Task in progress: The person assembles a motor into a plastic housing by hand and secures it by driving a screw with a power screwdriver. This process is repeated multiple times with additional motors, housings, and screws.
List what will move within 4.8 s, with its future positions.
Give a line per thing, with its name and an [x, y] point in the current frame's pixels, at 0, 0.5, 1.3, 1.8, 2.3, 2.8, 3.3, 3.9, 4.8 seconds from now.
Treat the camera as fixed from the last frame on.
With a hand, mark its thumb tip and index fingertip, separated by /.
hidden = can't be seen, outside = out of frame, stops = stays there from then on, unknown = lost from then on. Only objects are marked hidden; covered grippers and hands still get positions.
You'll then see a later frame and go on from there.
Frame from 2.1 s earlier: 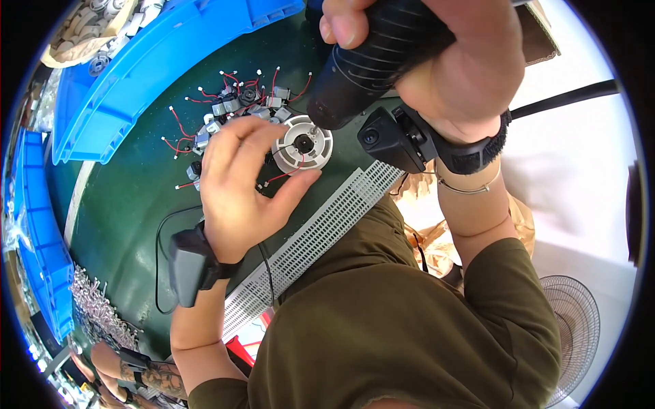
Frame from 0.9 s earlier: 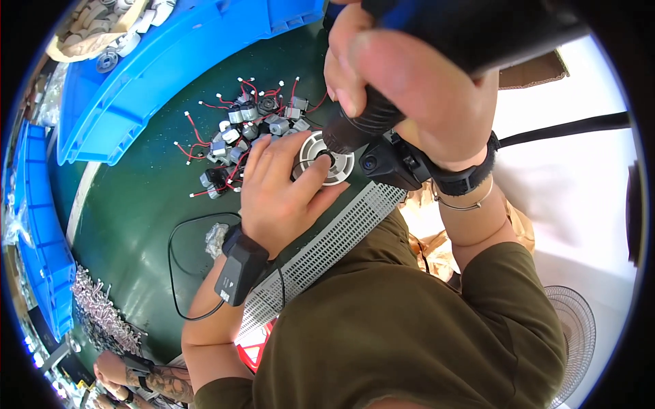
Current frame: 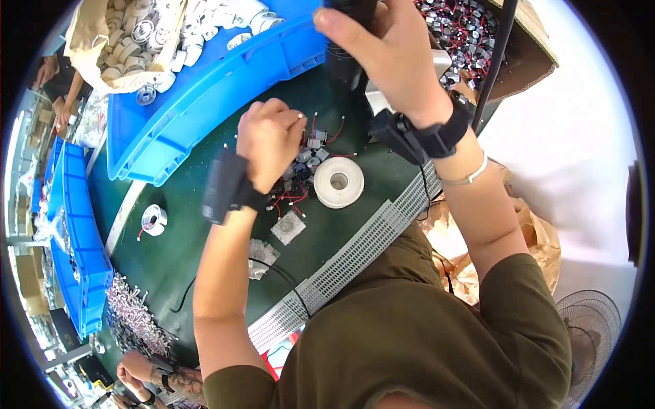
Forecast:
black power screwdriver: [350, 31] [270, 17] [270, 17] [270, 17] [270, 17] [270, 17] [270, 17] [279, 18] [443, 80]
white round plastic housing: hidden hidden [210, 21] [338, 177] [343, 183] [342, 179] [343, 178] [342, 178] hidden
small grey motor with red wire: hidden [304, 127] [345, 134] [362, 145] [347, 171] [345, 174] [344, 177] [340, 178] hidden
left hand: [297, 123]/[292, 116] [293, 126]/[291, 115] [194, 17]/[219, 13] [346, 200]/[330, 162] [351, 201]/[337, 154] [345, 203]/[345, 151] [342, 209]/[337, 154] [345, 199]/[343, 179] unknown
right hand: [318, 14]/outside [291, 138]/[289, 116] [351, 148]/[344, 120] [370, 159]/[361, 133] [360, 176]/[346, 160] [368, 190]/[349, 185] [369, 175]/[341, 163] unknown

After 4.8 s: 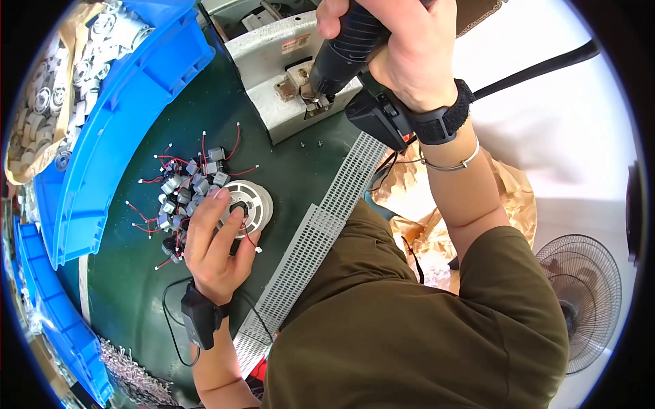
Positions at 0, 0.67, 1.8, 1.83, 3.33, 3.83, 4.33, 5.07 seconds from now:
black power screwdriver: [353, 41] [326, 66] [284, 93] [281, 95] [275, 45] [229, 41] [97, 77] [97, 77]
white round plastic housing: hidden [243, 206] [248, 206] [247, 206] [248, 205] [104, 249] [94, 281] hidden
small grey motor with red wire: hidden [244, 205] [249, 203] [248, 203] [247, 203] [104, 250] [94, 281] hidden
small grey motor with red wire: hidden hidden hidden hidden hidden hidden [171, 176] [184, 175]
right hand: outside outside [118, 159]/[97, 101] [114, 167]/[87, 106] [124, 184]/[93, 131] [110, 44]/outside [177, 180]/[191, 157] [184, 185]/[173, 160]

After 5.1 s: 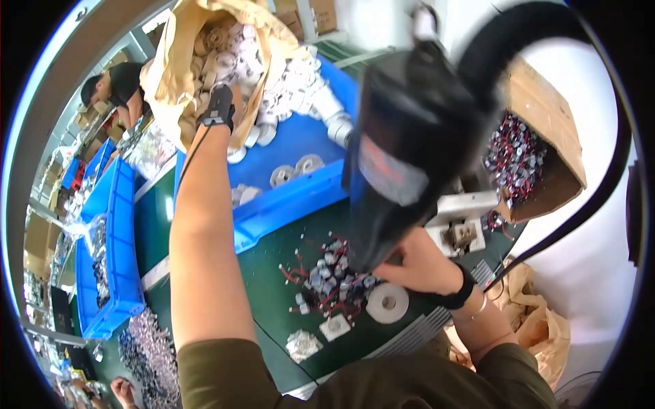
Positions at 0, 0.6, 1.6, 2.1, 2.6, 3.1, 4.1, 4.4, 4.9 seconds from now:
black power screwdriver: [404, 148] [404, 148] [404, 148] [380, 144] [351, 140] [494, 223] [505, 246] [456, 263] [452, 264]
small grey motor with red wire: [355, 258] [376, 264] [397, 296] [387, 295] [393, 295] [382, 294] [387, 295] stops
small silver screw: hidden hidden hidden hidden hidden hidden [453, 282] [409, 310] [401, 307]
left hand: [249, 95]/[241, 87] [225, 123]/[219, 108] [388, 314]/[387, 275] [390, 308]/[385, 277] [390, 312]/[392, 297] [377, 310]/[380, 296] [382, 312]/[384, 297] [386, 312]/[386, 296] [390, 312]/[388, 297]
right hand: [367, 268]/[364, 247] [378, 272]/[375, 254] [401, 303]/[396, 285] [409, 298]/[393, 295] [313, 108]/[314, 77] [518, 208]/[522, 173] [523, 236]/[511, 185] [443, 252]/[442, 190] [425, 261]/[425, 203]

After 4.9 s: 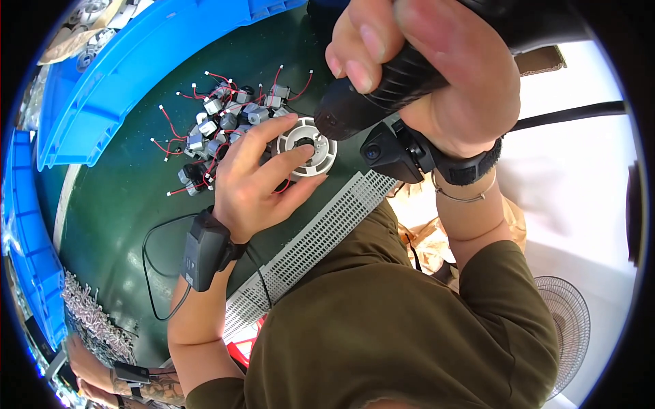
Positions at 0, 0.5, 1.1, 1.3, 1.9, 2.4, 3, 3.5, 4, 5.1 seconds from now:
black power screwdriver: [409, 72] [452, 47] outside outside hidden hidden hidden hidden hidden outside
white round plastic housing: [306, 148] [310, 148] [97, 190] [104, 203] stops
small grey motor with red wire: [305, 147] [308, 148] [136, 190] [103, 204] stops
white round plastic housing: hidden hidden hidden hidden hidden outside [108, 28] [301, 146] [301, 152] [314, 153]
small grey motor with red wire: hidden hidden hidden hidden [230, 77] [266, 102] [331, 89] [329, 123] [314, 146] [313, 153]
left hand: [312, 176]/[305, 151] [315, 179]/[308, 152] [105, 178]/[89, 170] [172, 109]/[151, 96] [184, 72]/[180, 61] outside [121, 52]/[111, 22] [311, 166]/[282, 123] [303, 173]/[301, 112] [315, 182]/[313, 152]
right hand: [356, 6]/outside [328, 100]/[302, 46] outside outside [212, 117]/[205, 84] [275, 132]/[255, 93] [329, 113]/[322, 74] [341, 139]/[329, 104] [325, 153]/[310, 140] unknown

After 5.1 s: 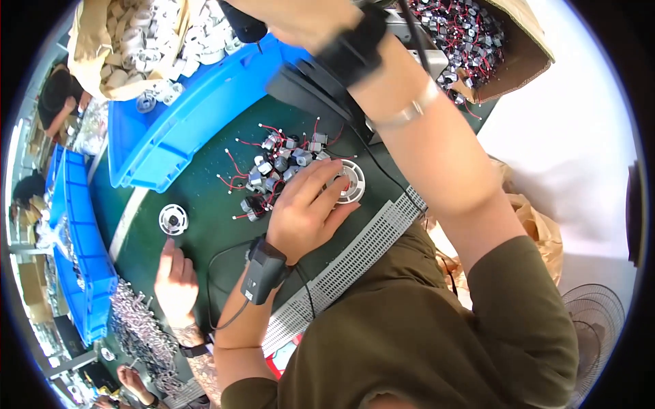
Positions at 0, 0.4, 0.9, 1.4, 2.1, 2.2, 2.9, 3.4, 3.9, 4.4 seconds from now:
black power screwdriver: [244, 20] [425, 52] [439, 76] [454, 91] [375, 103] [377, 104] [395, 97] [407, 98] [405, 100] [381, 104]
white round plastic housing: [344, 182] [337, 180] [330, 183] [330, 183] [338, 180] stops
small grey motor with red wire: [343, 182] [333, 181] [325, 186] [327, 185] [338, 180] stops
small silver screw: hidden hidden hidden [416, 127] [327, 166] stops
left hand: [348, 206]/[343, 181] [333, 202]/[333, 182] [329, 204]/[328, 183] [333, 205]/[330, 182] [343, 202]/[337, 183] [344, 202]/[338, 182] [328, 183]/[320, 162] [327, 182]/[327, 174] [332, 183]/[329, 171] [308, 185]/[308, 169]
right hand: outside outside [445, 31]/[448, 10] [441, 60]/[442, 27] [312, 69]/[312, 27] [317, 76]/[316, 28] [384, 45]/[337, 32] [429, 46]/[365, 25] [428, 35]/[355, 17] [368, 31]/outside

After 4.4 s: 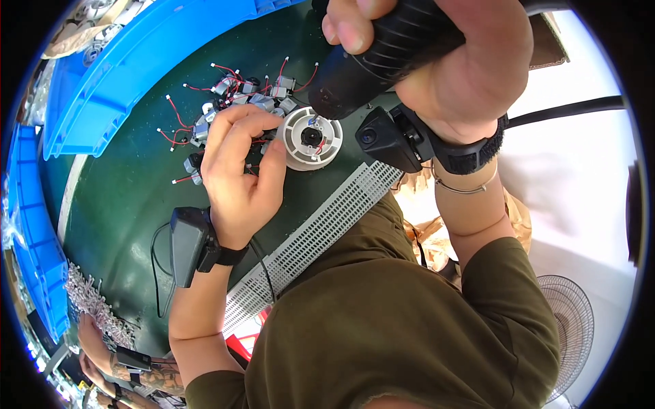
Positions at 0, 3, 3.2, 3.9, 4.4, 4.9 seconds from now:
left hand: [273, 142]/[274, 122] [300, 136]/[291, 121] [292, 140]/[282, 110] [272, 130]/[274, 119] [277, 131]/[278, 123] [275, 133]/[277, 124]

